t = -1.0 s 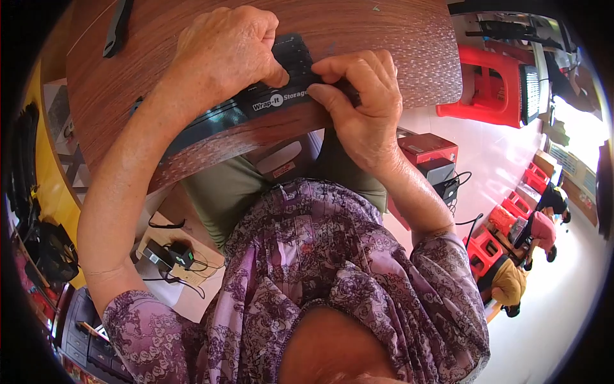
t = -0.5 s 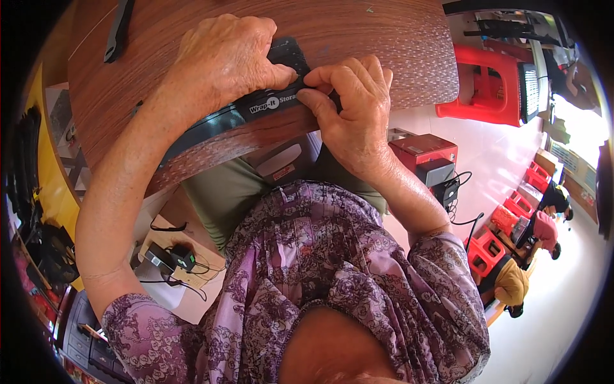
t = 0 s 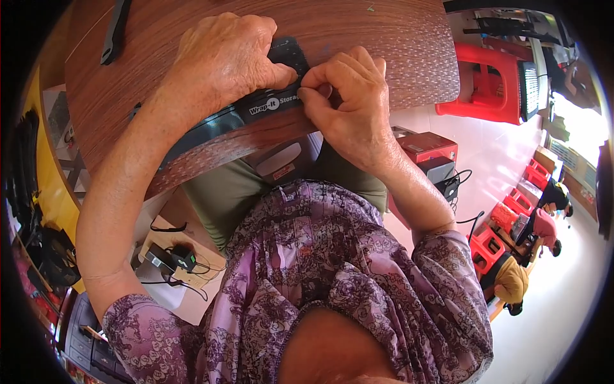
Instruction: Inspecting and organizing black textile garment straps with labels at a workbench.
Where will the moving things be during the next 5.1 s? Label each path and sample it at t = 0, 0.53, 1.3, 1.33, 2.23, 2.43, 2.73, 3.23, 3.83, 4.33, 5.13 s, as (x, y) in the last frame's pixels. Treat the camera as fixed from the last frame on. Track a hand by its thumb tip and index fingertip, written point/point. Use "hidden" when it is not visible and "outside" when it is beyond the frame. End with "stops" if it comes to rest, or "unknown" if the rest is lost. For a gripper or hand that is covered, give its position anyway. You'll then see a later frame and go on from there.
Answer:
right hand: (310, 92)/(315, 90) (315, 89)/(320, 80) (299, 114)/(303, 115) (294, 125)/(295, 127) (312, 93)/(317, 86) (311, 89)/(318, 88) (311, 94)/(317, 93) (295, 108)/(305, 99) (310, 94)/(310, 89) (310, 90)/(316, 89) (306, 103)/(311, 107)

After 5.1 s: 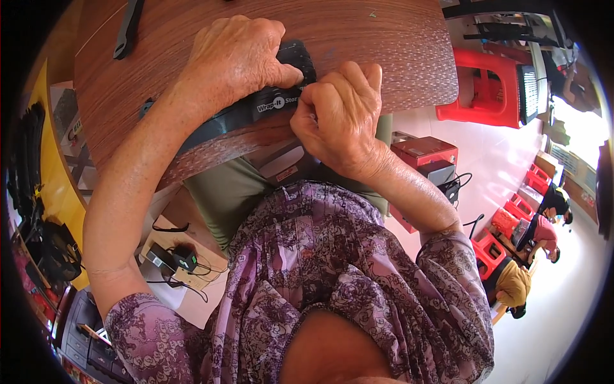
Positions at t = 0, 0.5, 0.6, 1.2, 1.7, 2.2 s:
stack of black labeled straps: (240, 100) (241, 101) (241, 102) (240, 104) (238, 96) (227, 97)
right hand: (311, 104)/(317, 107) (313, 103)/(320, 96) (311, 100)/(322, 90) (307, 99)/(317, 83) (256, 161)/(260, 160) (288, 112)/(301, 89)

